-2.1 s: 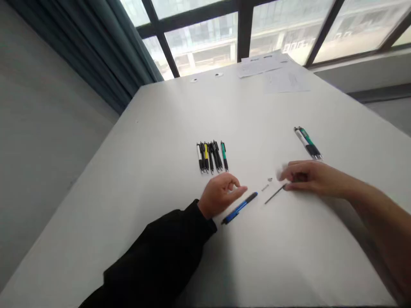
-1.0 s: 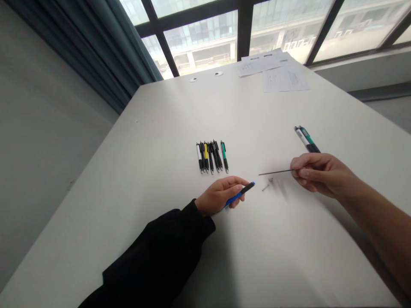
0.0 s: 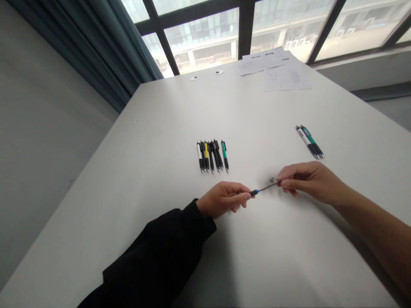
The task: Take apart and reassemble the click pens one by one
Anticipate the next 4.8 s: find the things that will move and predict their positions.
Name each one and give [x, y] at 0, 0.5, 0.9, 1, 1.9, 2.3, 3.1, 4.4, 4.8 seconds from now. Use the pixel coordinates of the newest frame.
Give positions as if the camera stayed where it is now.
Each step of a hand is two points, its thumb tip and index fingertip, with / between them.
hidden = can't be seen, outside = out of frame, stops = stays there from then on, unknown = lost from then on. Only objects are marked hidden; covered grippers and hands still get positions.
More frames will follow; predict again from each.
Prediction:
blue click pen: [249, 195] [251, 198] [250, 198] [250, 199] [239, 191] [246, 190] [249, 193] stops
silver pen tip cone: [272, 179] [272, 179] [272, 179] [272, 179] hidden hidden hidden [264, 188] [259, 192]
left hand: [255, 197]/[253, 200] [258, 202]/[256, 204] [257, 204]/[255, 205] [257, 204]/[254, 205] [246, 184]/[252, 182] [250, 190]/[255, 192] [253, 196]/[260, 196] [252, 197]/[259, 203] [253, 198]/[256, 211]
right hand: [280, 184]/[277, 183] [265, 197]/[264, 200] [262, 197]/[268, 205] [259, 199]/[271, 209] [269, 185]/[264, 189] [269, 186]/[266, 185] [271, 189]/[263, 189] [264, 192]/[260, 189] [263, 193]/[260, 194]

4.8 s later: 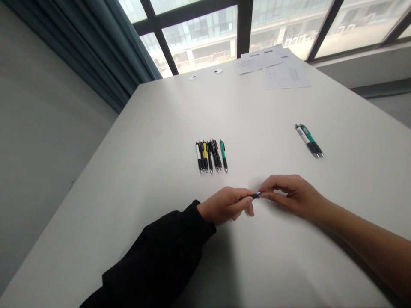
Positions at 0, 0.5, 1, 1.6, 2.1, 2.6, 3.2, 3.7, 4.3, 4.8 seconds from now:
blue click pen: [250, 197] [251, 198] [251, 201] [248, 202] [245, 204] [247, 185] [254, 197] [253, 197] [250, 192] [260, 159]
left hand: [253, 200]/[256, 213] [254, 201]/[257, 213] [254, 206]/[256, 218] [255, 208]/[256, 216] [257, 211]/[258, 215] [231, 171]/[231, 165] [257, 193]/[254, 162] [256, 191]/[251, 164] [253, 186]/[241, 160] [246, 178]/[223, 157]
right hand: [263, 195]/[260, 196] [260, 197]/[262, 196] [260, 198]/[271, 208] [259, 199]/[271, 207] [257, 199]/[277, 209] [265, 200]/[272, 210] [256, 210]/[257, 220] [255, 206]/[257, 217] [253, 213]/[271, 218] [272, 178]/[282, 187]

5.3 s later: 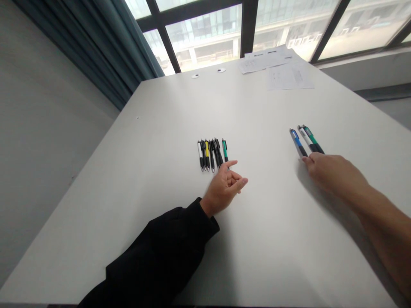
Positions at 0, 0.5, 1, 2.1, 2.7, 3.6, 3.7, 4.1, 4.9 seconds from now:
green click pen: [225, 153] [225, 153] [225, 153] [258, 171] [255, 167] [252, 167] [252, 168] stops
left hand: [248, 179]/[238, 163] [247, 178]/[240, 166] [232, 171]/[228, 163] [237, 178]/[238, 178] [229, 171]/[229, 174] [226, 169]/[227, 168] [227, 169]/[228, 169] [228, 169]/[227, 173] [228, 169]/[228, 177]
right hand: [304, 159]/[310, 167] [307, 157]/[315, 167] [292, 162]/[305, 172] [279, 170]/[276, 168] [281, 168]/[275, 165] [278, 171]/[276, 169] [279, 171]/[276, 170] [280, 171]/[278, 173] [280, 171]/[280, 179]

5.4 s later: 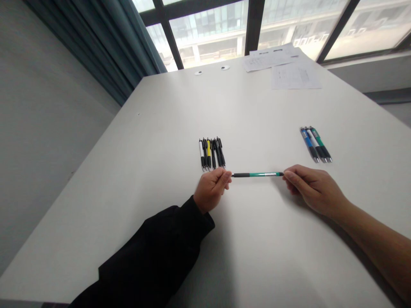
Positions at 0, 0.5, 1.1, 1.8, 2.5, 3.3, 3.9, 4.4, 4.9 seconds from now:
green click pen: [257, 175] [257, 176] [258, 178] [257, 178] [246, 185] [245, 216] stops
left hand: [231, 171]/[229, 184] [231, 171]/[228, 187] [232, 172]/[226, 194] [231, 171]/[232, 189] [242, 173]/[242, 175] [265, 208]/[263, 219] [266, 210]/[262, 218] [263, 207]/[265, 210] [263, 205]/[264, 203]
right hand: [285, 173]/[288, 187] [284, 174]/[287, 187] [283, 173]/[293, 193] [283, 174]/[294, 196] [263, 218]/[276, 220] [267, 206]/[264, 213] [267, 203]/[269, 206] stops

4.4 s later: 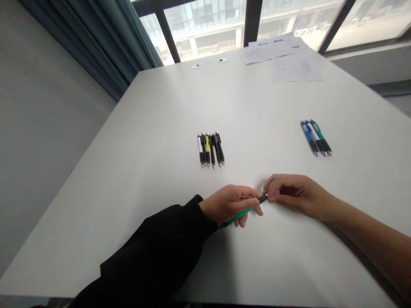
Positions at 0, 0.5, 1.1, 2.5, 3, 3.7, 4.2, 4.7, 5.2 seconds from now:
green click pen: [243, 212] [244, 211] [244, 210] [231, 185] [225, 180] [227, 181] [223, 182] [219, 187] [226, 191]
thin ink refill: hidden hidden hidden [266, 179] [255, 178] [257, 181] [254, 184] [246, 187] [246, 186]
silver pen tip cone: [267, 196] [269, 197] [267, 197] hidden hidden hidden [277, 177] stops
left hand: [263, 203]/[265, 206] [264, 201]/[264, 199] [264, 200]/[255, 199] [252, 183]/[248, 182] [240, 179]/[238, 182] [241, 182]/[239, 184] [235, 185]/[236, 186] [229, 189]/[228, 191] [228, 189]/[241, 173]
right hand: [270, 198]/[271, 202] [269, 199]/[269, 201] [268, 199]/[267, 199] [281, 175]/[282, 174] [277, 179]/[278, 176] [278, 183]/[275, 182] [279, 188]/[278, 190] [276, 185]/[272, 187] [276, 186]/[270, 185]

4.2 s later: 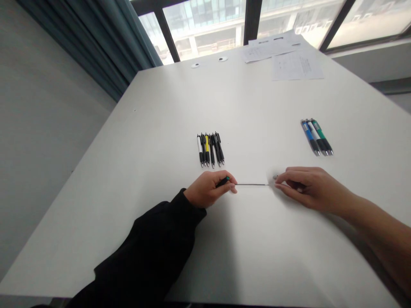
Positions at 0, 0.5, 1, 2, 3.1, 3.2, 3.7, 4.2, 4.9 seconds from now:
green click pen: [222, 182] [218, 187] [224, 192] [242, 204] [224, 179] [224, 177] stops
thin ink refill: [252, 184] [244, 187] [245, 186] [245, 186] [245, 195] [246, 197] [247, 202] [270, 173] [269, 176]
left hand: [234, 185]/[235, 186] [228, 190]/[227, 191] [227, 189]/[240, 173] [230, 172]/[227, 173] [230, 180]/[229, 177] [230, 176]/[230, 169] [230, 173]/[230, 168] [233, 179]/[233, 175] [234, 178]/[233, 174]
right hand: [278, 188]/[277, 189] [275, 185]/[271, 186] [275, 186]/[269, 185] [281, 177]/[279, 178] [265, 195]/[262, 195] [266, 196]/[264, 197] [270, 201]/[270, 207] [288, 183]/[287, 186] [287, 186]/[288, 189]

